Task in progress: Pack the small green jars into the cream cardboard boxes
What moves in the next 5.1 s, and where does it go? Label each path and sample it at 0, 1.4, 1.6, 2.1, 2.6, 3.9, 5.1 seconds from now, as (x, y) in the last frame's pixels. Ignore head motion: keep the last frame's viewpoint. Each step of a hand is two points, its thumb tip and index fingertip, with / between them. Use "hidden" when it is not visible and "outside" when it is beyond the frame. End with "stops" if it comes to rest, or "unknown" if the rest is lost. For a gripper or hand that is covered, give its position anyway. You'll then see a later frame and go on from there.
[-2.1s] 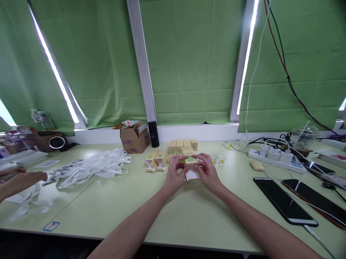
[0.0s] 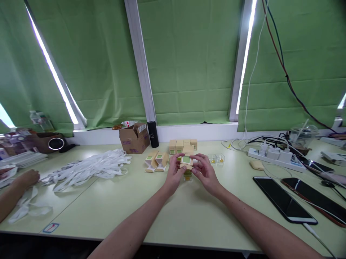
cream cardboard box with green label: (187, 161) (187, 160) (188, 160) (188, 160) (187, 154) (177, 157) (186, 172)
small jar with green lid: (188, 175) (188, 175) (188, 175) (188, 175) (188, 175) (187, 174) (201, 160)
left hand: (186, 166)/(184, 156) (189, 166)/(184, 157) (189, 166)/(184, 158) (188, 165)/(184, 159) (185, 163)/(184, 154) (177, 164)/(172, 156) (182, 163)/(184, 162)
right hand: (193, 169)/(191, 158) (193, 167)/(191, 158) (193, 166)/(191, 158) (194, 165)/(190, 158) (194, 165)/(193, 151) (190, 178)/(187, 166) (201, 162)/(202, 154)

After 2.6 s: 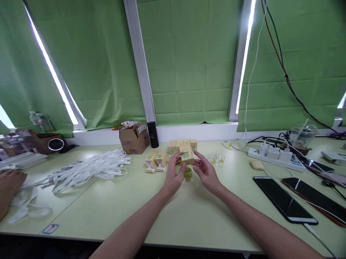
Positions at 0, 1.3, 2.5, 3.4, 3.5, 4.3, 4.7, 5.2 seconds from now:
cream cardboard box with green label: (187, 155) (177, 158) (186, 172) (191, 178) stops
small jar with green lid: (188, 174) (187, 174) (201, 160) (195, 161) (195, 162) (190, 171) stops
left hand: (185, 163)/(184, 155) (177, 165)/(172, 157) (182, 164)/(184, 162) (184, 169)/(187, 158) (182, 170)/(187, 159) stops
right hand: (193, 165)/(193, 151) (190, 178)/(187, 166) (201, 162)/(202, 154) (196, 165)/(198, 156) (196, 166)/(198, 158) (195, 170)/(193, 171) (193, 170)/(190, 173) (194, 166)/(190, 167)

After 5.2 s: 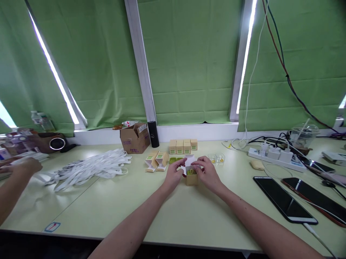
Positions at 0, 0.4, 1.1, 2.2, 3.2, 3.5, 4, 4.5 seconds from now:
left hand: (182, 173)/(188, 159) (182, 171)/(188, 159) (188, 169)/(185, 159) (185, 171)/(187, 169) (186, 173)/(189, 174) (186, 175)/(188, 176) (188, 172)/(186, 180) (180, 164)/(181, 173)
right hand: (194, 165)/(191, 166) (197, 164)/(197, 161) (194, 167)/(195, 163) (194, 169)/(193, 164) (196, 174)/(195, 174) (196, 176)/(196, 177) (197, 178)/(197, 179) (204, 168)/(200, 162)

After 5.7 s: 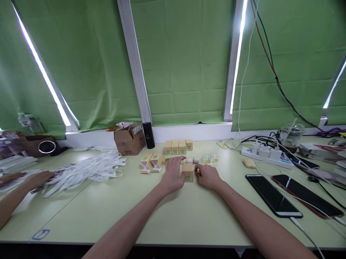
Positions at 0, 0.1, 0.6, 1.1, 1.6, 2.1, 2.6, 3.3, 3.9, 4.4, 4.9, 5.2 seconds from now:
cream cardboard box with green label: (188, 173) (188, 173) (190, 155) (191, 148) (189, 147) stops
green square jar lid: (175, 161) (175, 161) (175, 161) (175, 161) (175, 161) (175, 161) (175, 161) (175, 161) (174, 162) (176, 163) (181, 165) (188, 168)
left hand: (183, 174)/(186, 160) (185, 175)/(188, 160) (187, 158)/(193, 149) (189, 151)/(193, 146) (194, 156)/(194, 151) (197, 158)/(195, 154) (197, 154)/(194, 151) (172, 154)/(175, 152) (173, 169)/(175, 169) (175, 172)/(178, 174) (181, 174)/(186, 178) (185, 177)/(193, 180)
right hand: (199, 174)/(197, 173) (199, 173)/(197, 173) (198, 174)/(196, 173) (197, 173)/(196, 172) (197, 174)/(196, 172) (197, 174)/(196, 172) (197, 174)/(196, 172) (197, 174)/(195, 172) (197, 175)/(195, 173) (197, 175)/(195, 173) (194, 173)/(190, 166) (191, 173)/(187, 164)

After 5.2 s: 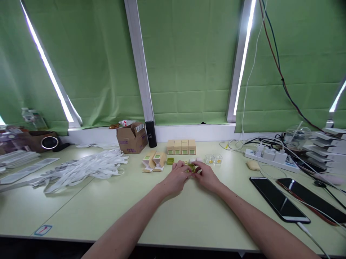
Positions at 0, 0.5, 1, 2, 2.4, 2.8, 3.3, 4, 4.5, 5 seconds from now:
green square jar lid: (191, 168) (191, 165) (190, 166) (189, 165) (189, 166) (189, 166) (180, 159) (177, 158) (180, 160) (185, 164)
left hand: (188, 177)/(196, 180) (187, 174)/(197, 175) (183, 167)/(186, 160) (186, 159)/(187, 169) (185, 161)/(189, 172) (185, 171)/(193, 160) (182, 165)/(179, 155) (180, 164)/(175, 154) (181, 166)/(179, 156) (186, 171)/(184, 160)
right hand: (194, 174)/(190, 164) (192, 172)/(192, 163) (192, 173)/(192, 163) (194, 169)/(191, 159) (190, 171)/(190, 162) (190, 169)/(189, 161) (194, 169)/(191, 169) (191, 168)/(187, 169) (193, 176)/(188, 179) (197, 161)/(195, 164)

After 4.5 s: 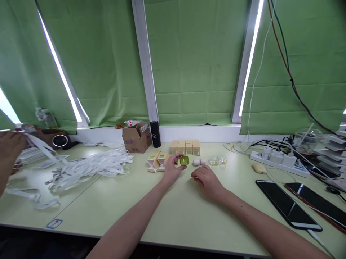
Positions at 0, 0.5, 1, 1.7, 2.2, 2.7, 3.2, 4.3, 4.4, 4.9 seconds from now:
green square jar lid: (184, 160) (190, 164) (192, 167) (194, 169) (195, 169) (195, 170) (196, 171) (197, 165) (199, 164) (198, 167)
left hand: (185, 166)/(183, 156) (190, 171)/(188, 160) (193, 173)/(192, 163) (195, 174)/(195, 164) (195, 175)/(196, 164) (196, 175)/(196, 164) (197, 176)/(197, 164) (193, 169)/(193, 160) (190, 166)/(192, 162) (192, 168)/(193, 169)
right hand: (197, 176)/(192, 180) (202, 162)/(200, 164) (198, 168)/(201, 167) (201, 169)/(198, 169) (201, 169)/(198, 170) (201, 169)/(199, 171) (201, 169)/(199, 173) (202, 170)/(199, 161) (202, 169)/(201, 160) (200, 171)/(199, 163)

